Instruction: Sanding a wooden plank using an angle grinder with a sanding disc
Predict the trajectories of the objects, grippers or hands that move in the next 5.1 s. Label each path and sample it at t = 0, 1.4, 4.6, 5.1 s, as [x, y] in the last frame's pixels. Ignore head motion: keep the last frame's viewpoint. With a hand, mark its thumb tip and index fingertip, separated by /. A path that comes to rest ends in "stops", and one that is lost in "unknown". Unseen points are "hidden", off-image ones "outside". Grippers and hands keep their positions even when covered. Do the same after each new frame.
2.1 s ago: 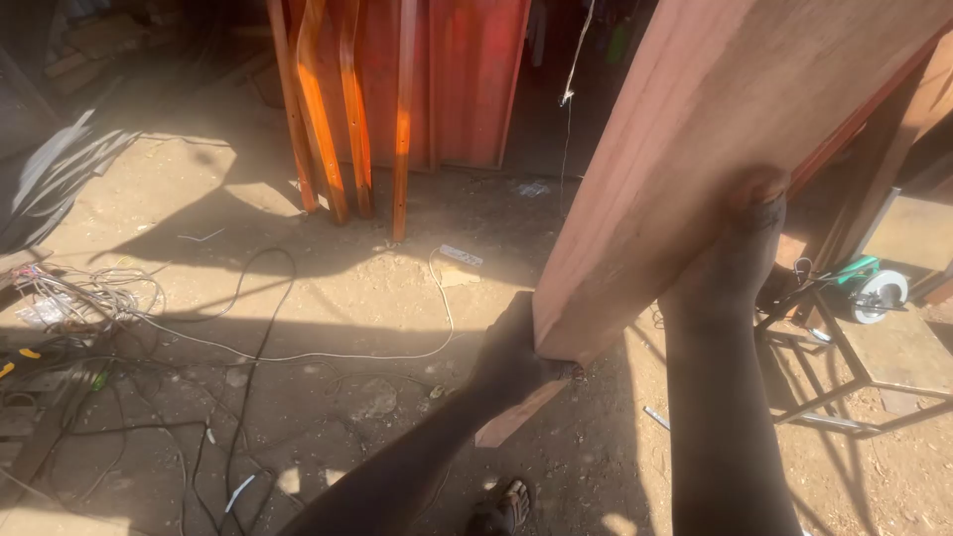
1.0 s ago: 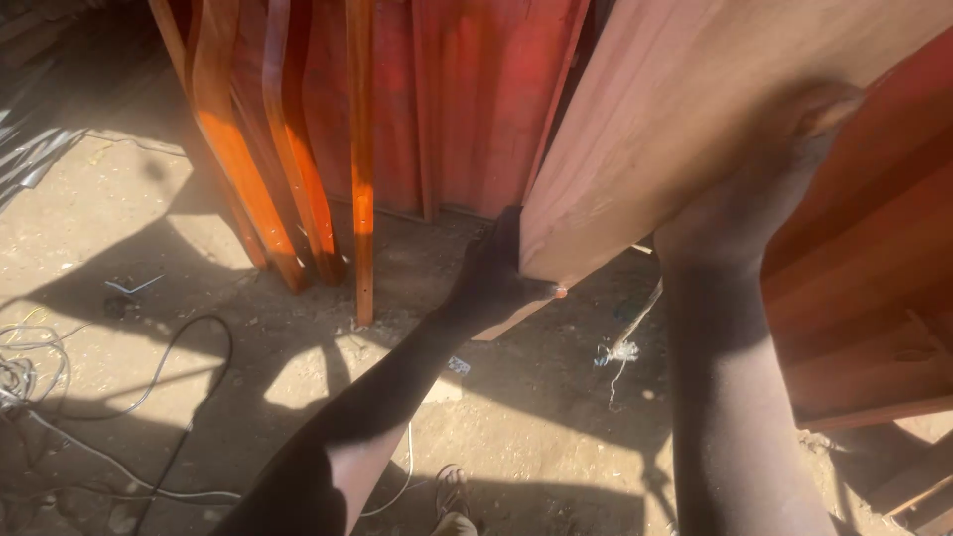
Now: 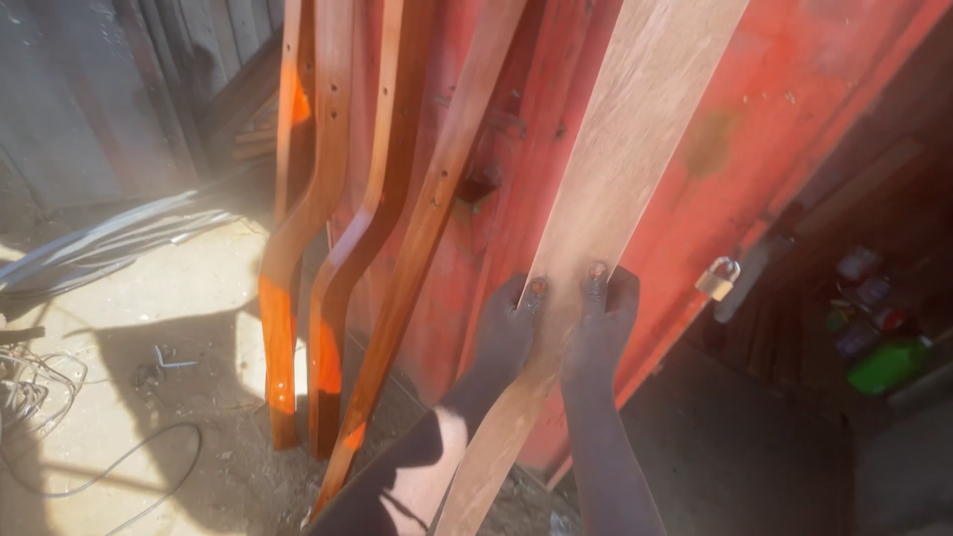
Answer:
pale curved wooden plank: [581, 246] [584, 145] hidden hidden
left hand: [542, 274]/[543, 297] [544, 190]/[540, 214] unknown
right hand: [600, 263]/[597, 267] [566, 202]/[568, 213] unknown

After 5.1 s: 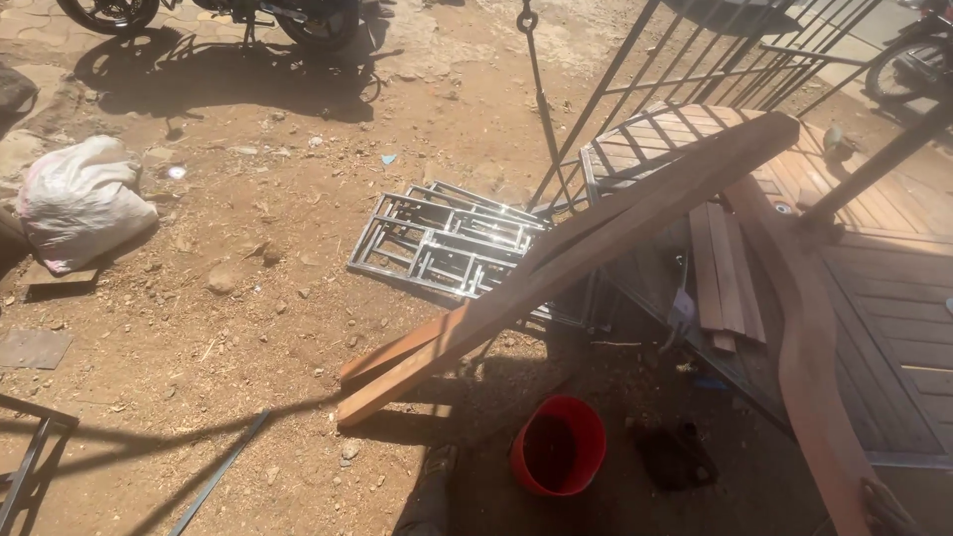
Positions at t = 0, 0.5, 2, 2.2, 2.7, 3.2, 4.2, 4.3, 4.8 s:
long brown wooden plank: [558, 268] [614, 289] [572, 296] [543, 312] [568, 450] outside hidden outside outside

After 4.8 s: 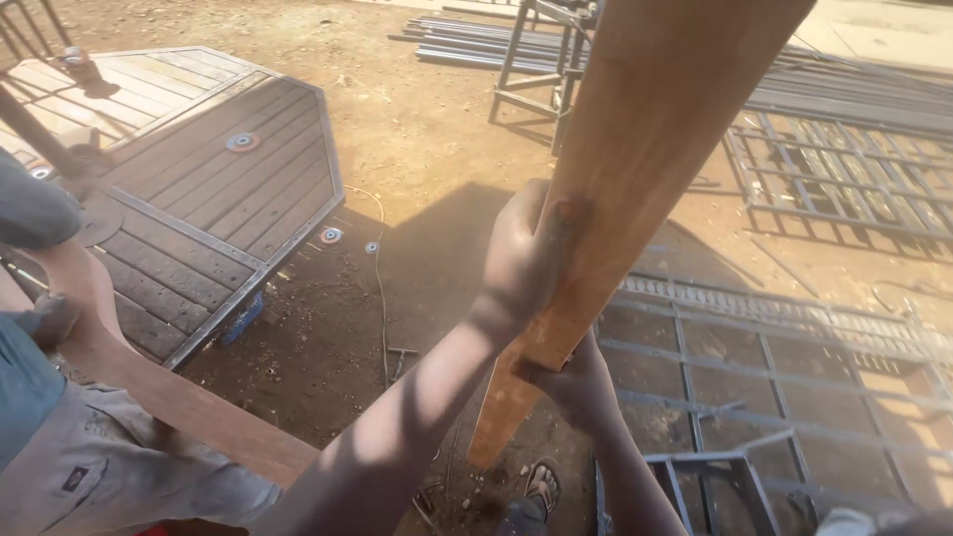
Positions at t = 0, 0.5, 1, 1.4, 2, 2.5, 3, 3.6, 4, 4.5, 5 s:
long brown wooden plank: [610, 201] [534, 23] outside outside [236, 7] [178, 57] [200, 78] [197, 92] [197, 92] [201, 122] [188, 143]
orange and white labelled sanding disc: [241, 141] [241, 141] [241, 141] [241, 141] [241, 141] [241, 141] [241, 141] [249, 152] [192, 162] [186, 172] [186, 172]
left hand: [565, 199]/[569, 201] outside [436, 78]/[424, 95] [388, 59]/[387, 87] [331, 105]/[345, 143] [311, 137]/[322, 153] [270, 96]/[295, 120] [231, 139]/[214, 152] [217, 126]/[202, 151] [303, 136]/[282, 148] [226, 142]/[206, 139]
right hand: [505, 359]/[541, 316] [513, 148]/[522, 127] outside outside [286, 26]/[285, 42] [239, 60]/[246, 75] [232, 74]/[239, 87] [258, 85]/[267, 94] [258, 88]/[266, 95] [259, 87]/[264, 95] [258, 84]/[259, 89]

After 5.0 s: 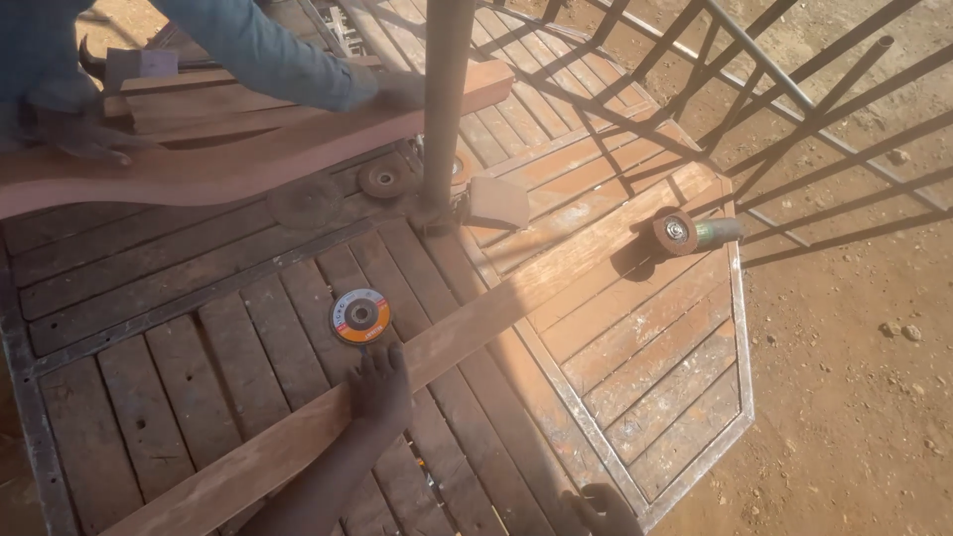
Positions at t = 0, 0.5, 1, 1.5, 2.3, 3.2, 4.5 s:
long brown wooden plank: [459, 335] [491, 318] [484, 317] [575, 367] [523, 396] [523, 396] [526, 415]
green angle grinder: [697, 234] [698, 241] [734, 317] [774, 404] outside outside outside
left hand: [403, 390]/[396, 361] [576, 291]/[558, 266] [550, 324]/[533, 295] [734, 335]/[697, 325] outside outside outside
right hand: [576, 497]/[583, 493] [698, 254]/[699, 225] unknown

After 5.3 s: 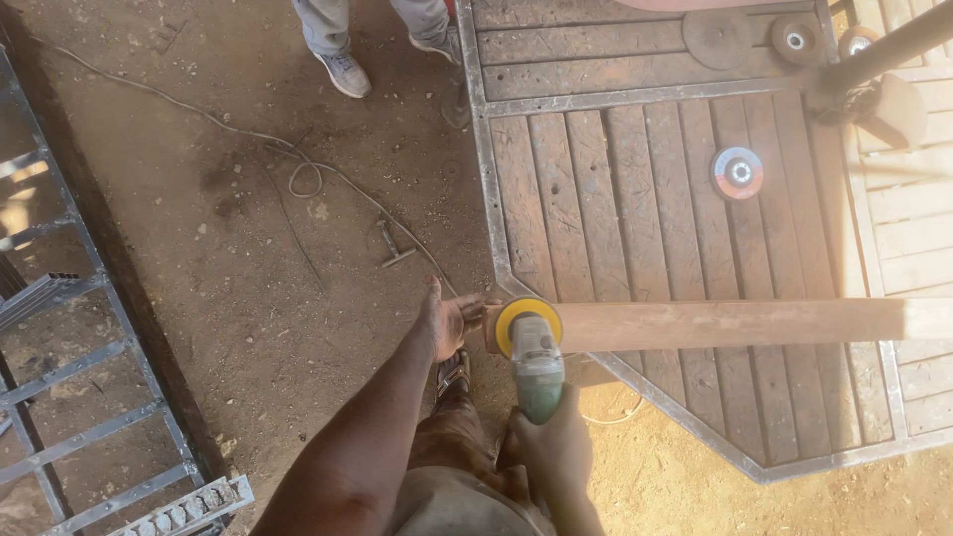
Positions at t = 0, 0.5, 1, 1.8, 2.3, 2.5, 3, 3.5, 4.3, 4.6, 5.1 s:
long brown wooden plank: [789, 322] [795, 321] [799, 316] [802, 320] [800, 321] [799, 314] [815, 308] [818, 299] [820, 296] [829, 297] [828, 298]
green angle grinder: [536, 369] [538, 379] [624, 382] [573, 367] [727, 367] [613, 351] [795, 367] [708, 355] [721, 369] [778, 384] [661, 386]
left hand: [428, 277]/[492, 299] [426, 277]/[494, 301] [428, 278]/[494, 299] [430, 280]/[494, 300] [438, 278]/[487, 297] [441, 284]/[483, 294] [495, 288]/[480, 295] [496, 286]/[479, 310] [507, 308]/[466, 317] [506, 305]/[466, 316] [454, 314]/[481, 315]
right hand: [520, 413]/[551, 408] [529, 428]/[559, 417] [594, 421]/[623, 421] [566, 413]/[593, 399] [688, 390]/[714, 395] [597, 394]/[624, 384] [767, 401]/[789, 401] [705, 401]/[727, 385] [715, 413]/[740, 399] [761, 422]/[783, 414] [655, 434]/[680, 415]

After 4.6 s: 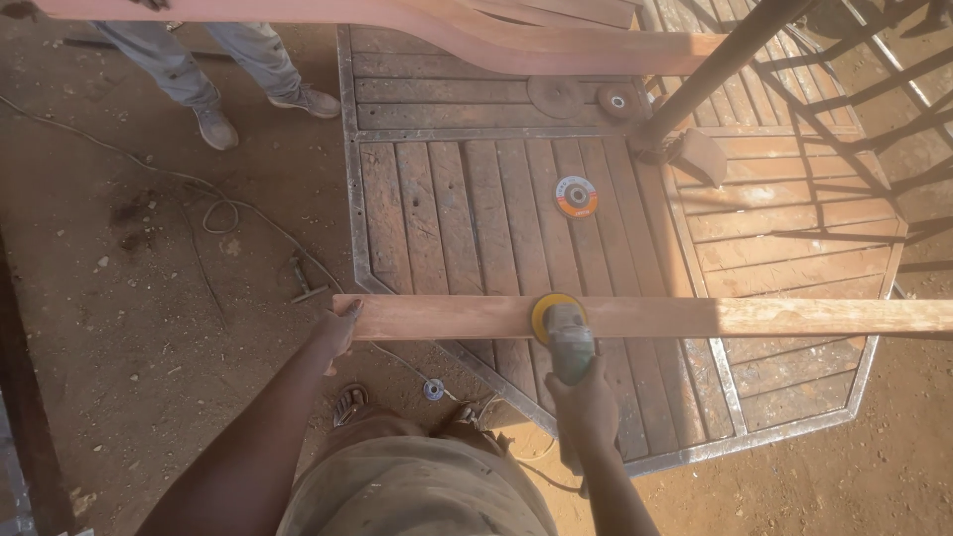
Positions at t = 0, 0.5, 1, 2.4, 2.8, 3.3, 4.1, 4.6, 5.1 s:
long brown wooden plank: [685, 317] [671, 313] [644, 311] [632, 308] [661, 307] [698, 312] [693, 305] [692, 311] [686, 311]
green angle grinder: [570, 345] [472, 353] [566, 373] [408, 330] [603, 328] [676, 319] [660, 322] [725, 340] [587, 351]
left hand: [357, 299]/[327, 317] [300, 303]/[338, 313] [290, 296]/[341, 313] [294, 319]/[321, 329] [444, 335]/[418, 322] [466, 336]/[446, 309] [466, 327]/[457, 306] [483, 347]/[444, 306] [485, 341]/[445, 306]
right hand: [555, 379]/[579, 375] [463, 396]/[490, 380] [530, 389]/[563, 395] [393, 371]/[427, 358] [583, 357]/[612, 357] [655, 349]/[681, 348] [636, 351]/[667, 351] [701, 364]/[723, 370] [596, 392]/[614, 375]

